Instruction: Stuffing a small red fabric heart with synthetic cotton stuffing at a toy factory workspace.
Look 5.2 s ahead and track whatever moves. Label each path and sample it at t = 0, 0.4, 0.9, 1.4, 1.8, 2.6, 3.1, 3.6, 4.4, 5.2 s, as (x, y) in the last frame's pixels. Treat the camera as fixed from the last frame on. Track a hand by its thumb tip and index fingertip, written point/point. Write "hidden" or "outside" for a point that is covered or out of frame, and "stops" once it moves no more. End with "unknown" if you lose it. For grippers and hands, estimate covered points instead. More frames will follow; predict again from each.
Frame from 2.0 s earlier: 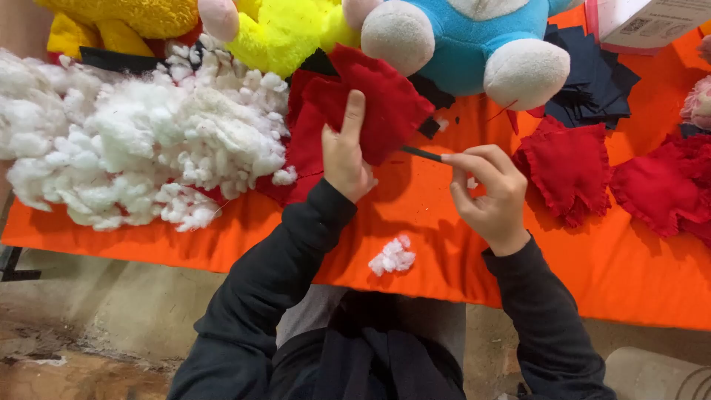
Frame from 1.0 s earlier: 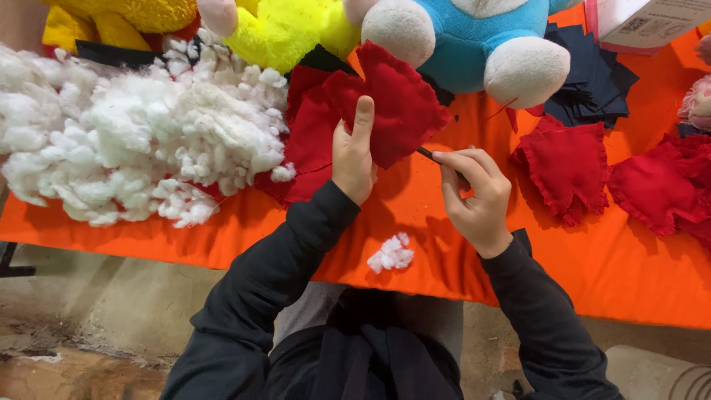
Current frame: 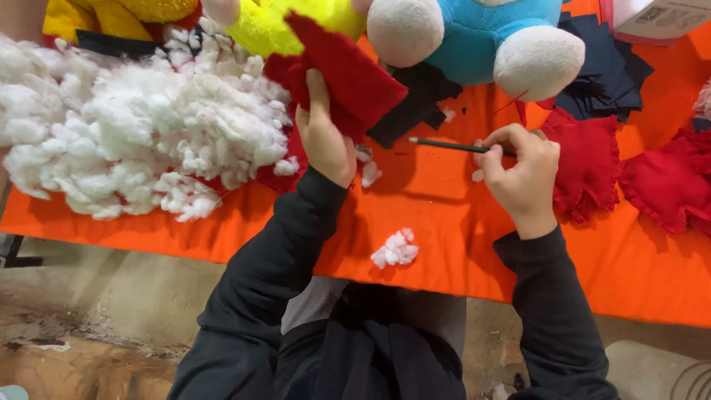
red stitched fabric pouch: (344, 76) (424, 144) (430, 133) stops
black pencil: (458, 146) (469, 136) (466, 134) (493, 134) stops
small tuft of white stuffing: (394, 250) (394, 250) (394, 250) (394, 251) (445, 154) (457, 145) (446, 148) (446, 140) (469, 147) (440, 142)
left hand: (311, 78)/(324, 66) (417, 124)/(395, 88) (293, 96)/(251, 52) (355, 92)/(344, 75) (430, 135)/(431, 107) (448, 151)/(452, 143) (444, 149)/(446, 144) (444, 148)/(443, 139) (449, 160)/(453, 156) (442, 147)/(442, 134)
right hand: (498, 146)/(488, 150) (495, 142)/(488, 129) (485, 142)/(473, 135) (398, 258)/(380, 206) (450, 155)/(456, 142) (476, 142)/(486, 141) (459, 154)/(462, 145) (457, 149)/(460, 141) (507, 133)/(509, 130) (442, 160)/(452, 138)

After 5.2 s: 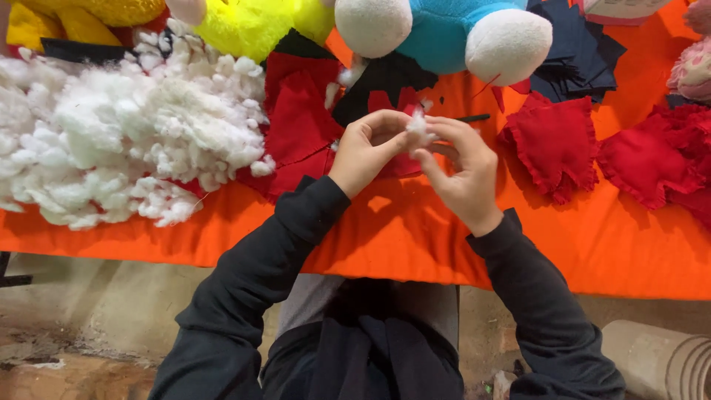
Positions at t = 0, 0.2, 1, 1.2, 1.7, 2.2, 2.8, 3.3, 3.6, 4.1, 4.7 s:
small tuft of white stuffing: (418, 129) (437, 131) (441, 124) (451, 119) (416, 124) (430, 139) (442, 151) (426, 131) (434, 125) (428, 130) (424, 129)
left hand: (419, 134)/(419, 120) (422, 139)/(420, 121) (424, 135)/(421, 120) (412, 128)/(411, 118) (408, 121)/(402, 103) (425, 142)/(430, 133) (429, 152)/(436, 149) (423, 137)/(423, 131) (418, 130)/(419, 124) (423, 134)/(424, 129) (423, 137)/(422, 132)
right hand: (419, 146)/(427, 123) (448, 133)/(448, 124) (455, 129)/(460, 126) (465, 126)/(471, 126) (431, 140)/(431, 124) (432, 139)/(433, 128) (483, 115)/(483, 109) (436, 138)/(438, 128) (477, 111)/(484, 102) (438, 133)/(439, 127) (432, 139)/(438, 128)

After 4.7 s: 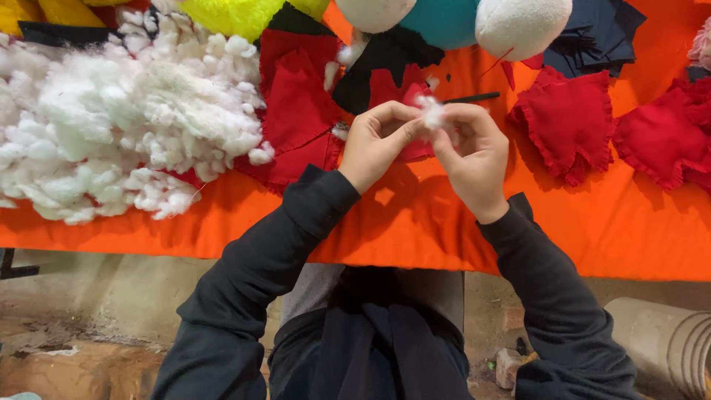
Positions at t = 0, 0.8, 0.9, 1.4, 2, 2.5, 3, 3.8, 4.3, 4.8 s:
red stitched fabric pouch: (400, 94) (400, 94) (400, 94) (400, 94) (400, 94) (400, 94) (400, 94) (400, 94) (404, 108) (401, 89)
small tuft of white stuffing: (430, 113) (441, 116) (442, 118) (452, 98) (445, 106) (440, 115) (445, 103) (445, 110) (475, 94) (449, 110)
left hand: (429, 122)/(428, 116) (446, 130)/(440, 110) (436, 129)/(437, 120) (417, 112)/(421, 110) (421, 113)/(425, 109) (425, 120)/(425, 109) (426, 117)/(422, 106) (427, 133)/(441, 107) (402, 141)/(394, 148) (415, 122)/(416, 126)
right hand: (439, 124)/(446, 112) (444, 126)/(448, 115) (445, 128)/(447, 117) (485, 95)/(497, 98) (473, 104)/(471, 104) (453, 121)/(454, 112) (464, 116)/(465, 103) (440, 124)/(441, 108) (483, 98)/(498, 80) (445, 121)/(451, 92)

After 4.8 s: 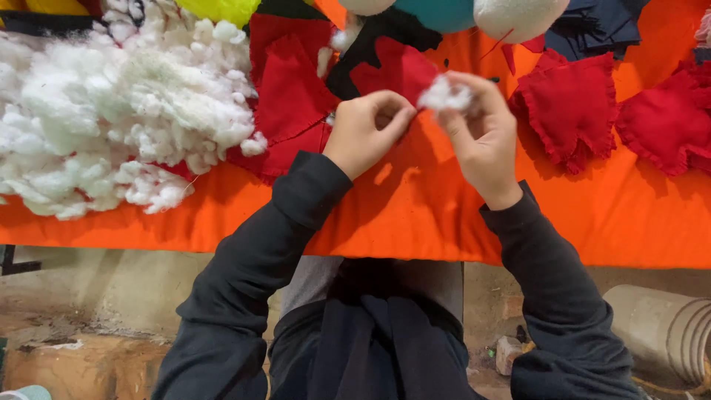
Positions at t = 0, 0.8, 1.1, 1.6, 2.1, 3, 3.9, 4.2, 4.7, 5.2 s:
red stitched fabric pouch: (397, 76) (400, 68) (396, 67) (405, 95) (411, 98) (380, 78) (411, 73) (414, 77) (411, 78) (417, 77)
small tuft of white stuffing: (446, 97) (440, 104) (427, 106) (446, 117) hidden hidden hidden hidden hidden hidden
left hand: (411, 110)/(413, 114) (424, 108)/(426, 103) (417, 105)/(421, 100) (430, 127)/(432, 121) (438, 140)/(442, 136) (402, 67)/(392, 67) (422, 91)/(414, 96) (422, 94)/(416, 90) (429, 92)/(409, 86) (421, 97)/(409, 96)
right hand: (442, 109)/(448, 77) (439, 108)/(458, 100) (434, 111)/(429, 104) (440, 121)/(445, 106) (435, 121)/(433, 114) (415, 120)/(422, 86) (412, 115)/(438, 88) (417, 112)/(428, 105) (414, 120)/(425, 109) (422, 117)/(428, 113)

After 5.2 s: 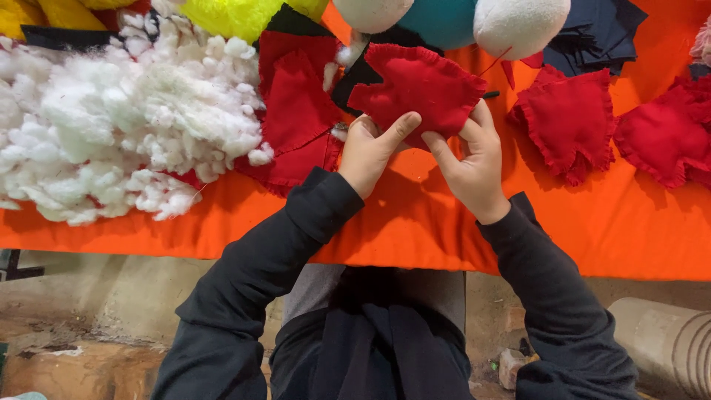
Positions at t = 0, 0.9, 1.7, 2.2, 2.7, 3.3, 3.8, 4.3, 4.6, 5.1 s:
red stitched fabric pouch: (420, 92) (421, 96) (432, 95) (439, 100) (438, 113) (424, 128) (426, 114) (427, 110) (414, 96) (441, 101)
left hand: (424, 110)/(412, 109) (426, 114)/(414, 112) (419, 132)/(413, 133) (415, 124)/(405, 110) (443, 143)/(438, 122) (440, 125)/(432, 115) (436, 112)/(429, 102) (442, 125)/(427, 104) (421, 102)/(410, 90) (440, 123)/(433, 109)
right hand: (424, 130)/(430, 126) (424, 130)/(431, 124) (421, 141)/(423, 129) (439, 121)/(444, 113) (429, 136)/(427, 141) (423, 135)/(401, 134) (439, 121)/(441, 112) (432, 124)/(434, 118) (444, 125)/(476, 80) (467, 98)/(460, 91)

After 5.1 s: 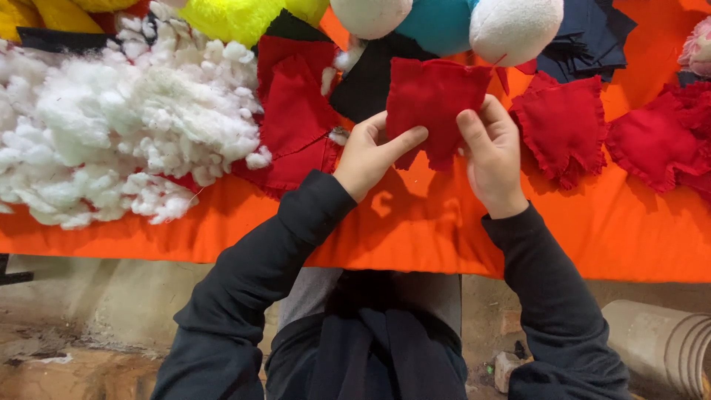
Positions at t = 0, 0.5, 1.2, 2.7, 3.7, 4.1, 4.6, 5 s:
red stitched fabric pouch: (437, 108) (436, 108) (384, 54) (395, 98) (397, 98) (398, 104) (361, 66) (403, 99)
black pencil: (484, 103) (484, 103) (426, 112) (438, 123) hidden hidden (449, 103) (464, 120)
left hand: (436, 129)/(429, 116) (427, 126)/(426, 121) (379, 87)/(363, 49) (379, 84)/(370, 95) (378, 83)/(378, 79) (383, 89)/(385, 92) (327, 57)/(331, 43) (384, 90)/(384, 77)
right hand: (462, 106)/(455, 98) (434, 126)/(434, 113) (436, 131)/(437, 107) (439, 124)/(438, 115) (441, 122)/(441, 114) (439, 123)/(436, 120) (464, 107)/(462, 102) (458, 111)/(455, 109)

